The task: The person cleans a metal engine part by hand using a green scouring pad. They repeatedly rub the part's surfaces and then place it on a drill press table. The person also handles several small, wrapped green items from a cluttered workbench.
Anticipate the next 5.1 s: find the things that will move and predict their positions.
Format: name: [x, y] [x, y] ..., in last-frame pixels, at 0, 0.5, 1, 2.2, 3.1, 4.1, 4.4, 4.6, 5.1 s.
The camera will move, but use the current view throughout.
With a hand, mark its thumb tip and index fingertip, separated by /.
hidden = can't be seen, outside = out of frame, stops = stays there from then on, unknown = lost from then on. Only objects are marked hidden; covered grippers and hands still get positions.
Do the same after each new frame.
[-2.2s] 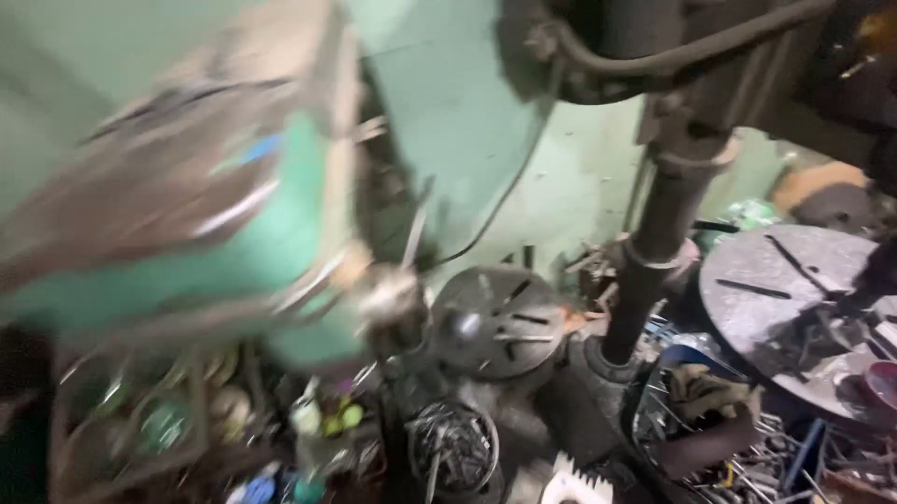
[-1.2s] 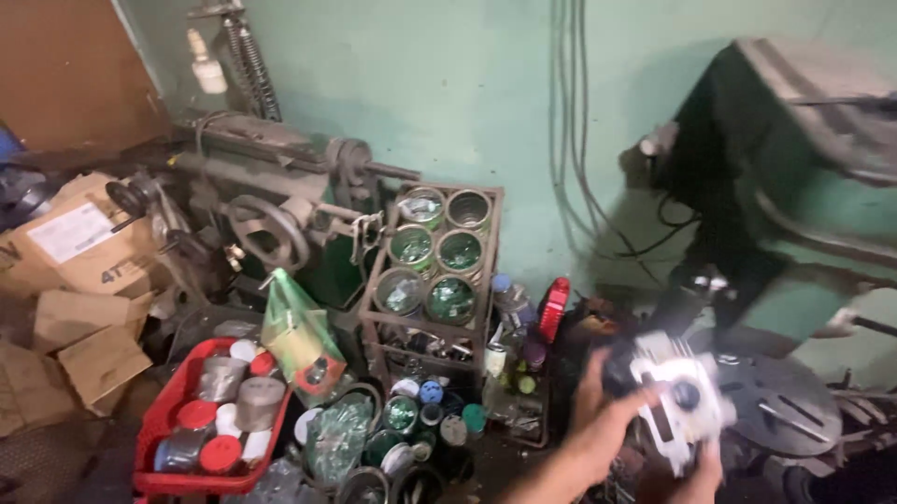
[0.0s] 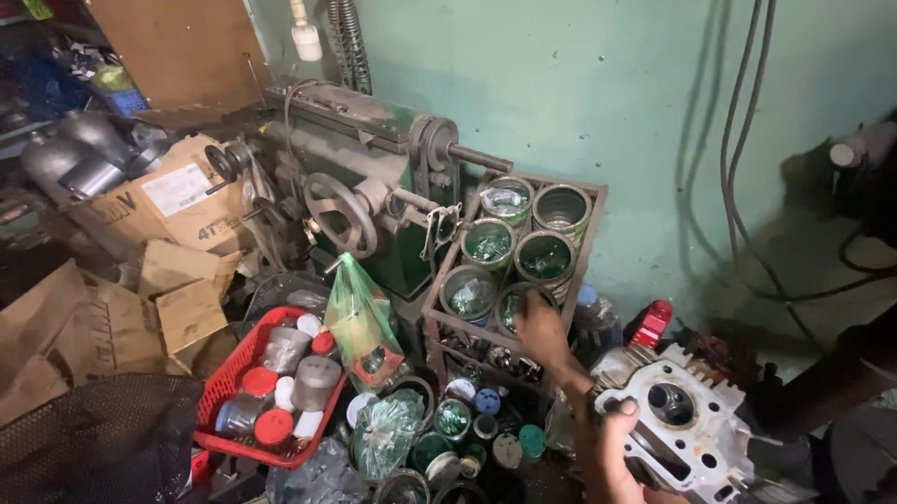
silver metal engine cylinder head: hidden [670, 424] [678, 476] outside outside outside outside outside outside
right hand: [508, 343]/[509, 333] [558, 440]/[554, 435] outside/[681, 499] outside outside outside outside outside outside

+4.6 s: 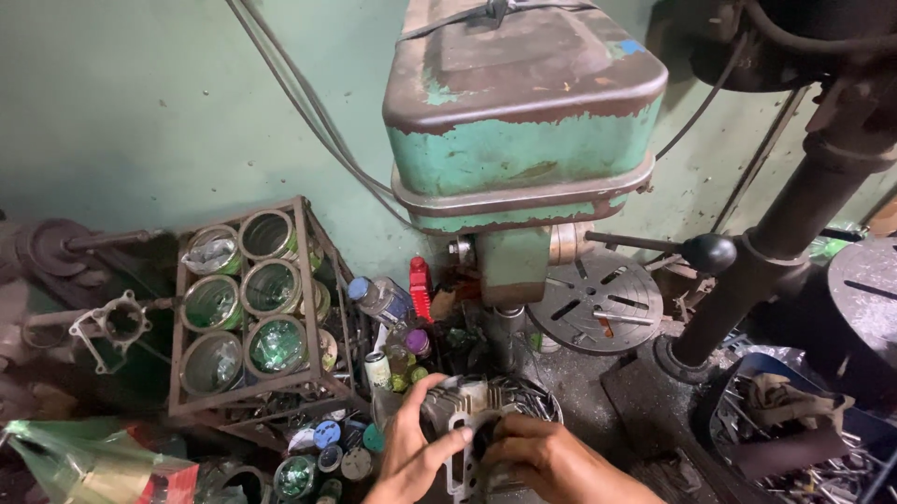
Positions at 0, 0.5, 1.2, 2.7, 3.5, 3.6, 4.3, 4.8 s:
silver metal engine cylinder head: [467, 431] [462, 430] [424, 398] [232, 412] [213, 418] [212, 415] [332, 394] [450, 417]
small green plastic-wrapped part: [500, 477] [493, 478] [475, 445] [257, 340] hidden hidden hidden hidden
small dark metal ring: hidden hidden hidden hidden hidden [226, 286] [380, 335] [469, 433]
left hand: [463, 433]/[447, 378] [459, 438]/[435, 379] [428, 408]/[401, 367] [206, 404]/[185, 420] [199, 413]/[167, 427] [198, 412]/[168, 425] [293, 394]/[288, 372] [420, 394]/[440, 369]
right hand: [512, 481]/[489, 462] [504, 472]/[487, 462] [484, 438]/[467, 426] [255, 356]/[254, 338] [232, 303]/[239, 294] [224, 292]/[224, 287] [387, 338]/[391, 324] [492, 441]/[481, 436]

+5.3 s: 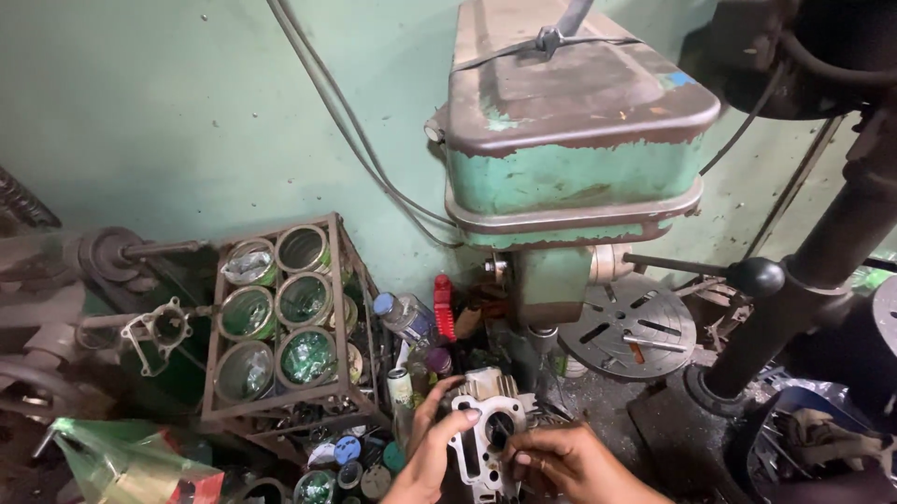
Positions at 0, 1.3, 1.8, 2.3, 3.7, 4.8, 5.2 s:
silver metal engine cylinder head: [486, 434] [483, 426] [477, 436] [490, 451] [491, 444] [500, 457] [491, 414]
left hand: [467, 414]/[470, 382] [487, 436]/[458, 381] [483, 442]/[454, 384] [474, 451]/[470, 390] [469, 424]/[439, 409] [490, 455]/[485, 419] [472, 422]/[470, 408]
right hand: [521, 460]/[511, 456] [515, 452]/[504, 443] [516, 468]/[497, 451] [497, 473]/[511, 386] [511, 428]/[507, 408] [514, 426]/[511, 393] [530, 434]/[530, 392]

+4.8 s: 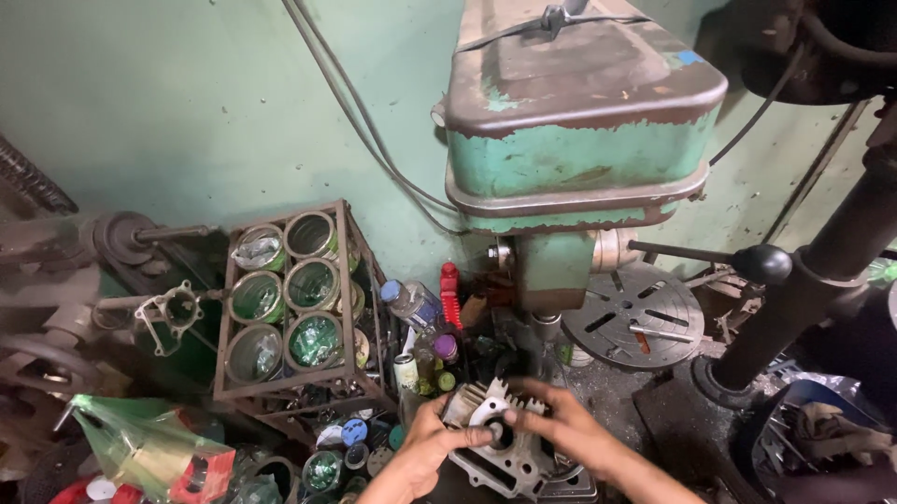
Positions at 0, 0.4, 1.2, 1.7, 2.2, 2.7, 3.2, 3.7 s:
silver metal engine cylinder head: [500, 441] [493, 399] [516, 437] [515, 444] [516, 449] [516, 451] [524, 434] [495, 428]
left hand: [491, 439]/[486, 404] [473, 406]/[472, 393] [501, 455]/[501, 427] [500, 469]/[502, 443] [499, 470]/[498, 444] [498, 469]/[497, 446] [495, 470]/[495, 442] [462, 400]/[474, 383]
right hand: [515, 411]/[513, 380] [531, 420]/[532, 379] [528, 407]/[517, 381] [524, 412]/[513, 391] [525, 413]/[516, 395] [524, 412]/[515, 397] [535, 400]/[526, 388] [520, 389]/[513, 362]

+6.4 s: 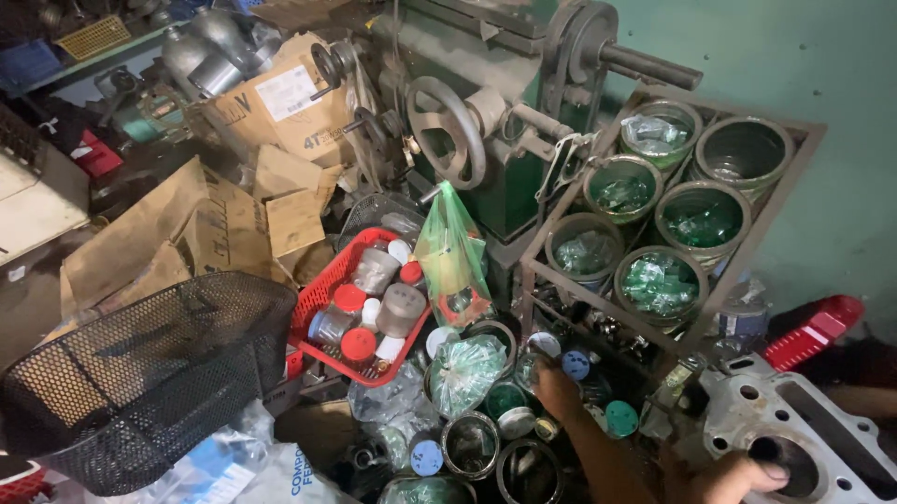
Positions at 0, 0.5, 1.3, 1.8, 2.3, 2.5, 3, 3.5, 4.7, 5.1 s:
small clear green plastic packet: [530, 370] [537, 372] outside outside outside outside outside outside outside outside
right hand: [532, 387]/[534, 357] [533, 371]/[544, 361] outside outside outside outside outside outside outside outside

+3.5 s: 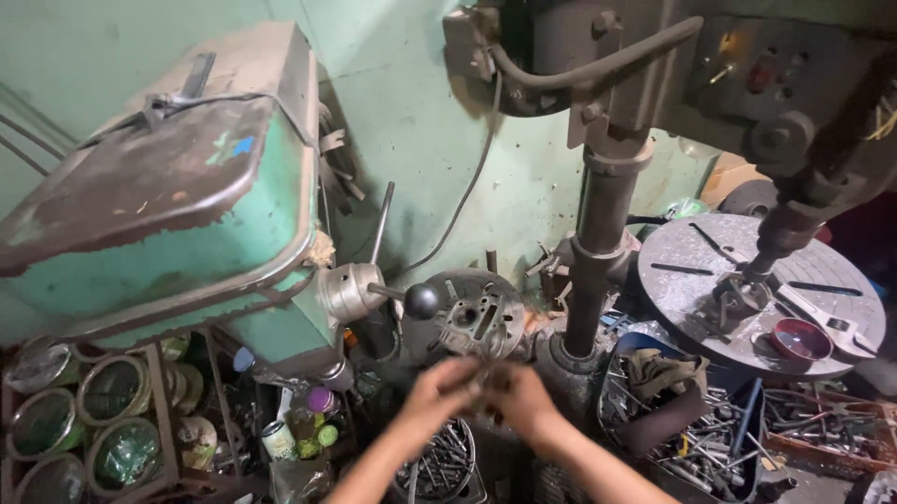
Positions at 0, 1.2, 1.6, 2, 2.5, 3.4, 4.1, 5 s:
silver metal engine cylinder head: [479, 323] [479, 323] [479, 323] [479, 323] [479, 323] [471, 324] [477, 327] [455, 387]
small clear green plastic packet: [484, 384] [455, 396] [449, 415] [459, 429] [456, 420] [506, 339] [518, 328] [506, 376]
left hand: [474, 382]/[472, 368] [432, 388]/[438, 387] [448, 400]/[442, 395] [451, 423]/[452, 406] [443, 409]/[442, 403] [459, 357]/[440, 328] [454, 329]/[441, 321] [437, 363]/[455, 362]
right hand: [483, 388]/[482, 378] [473, 408]/[473, 389] [459, 452]/[458, 393] [466, 462]/[451, 396] [460, 446]/[450, 398] [499, 347]/[494, 332] [504, 339]/[513, 322] [503, 390]/[505, 361]

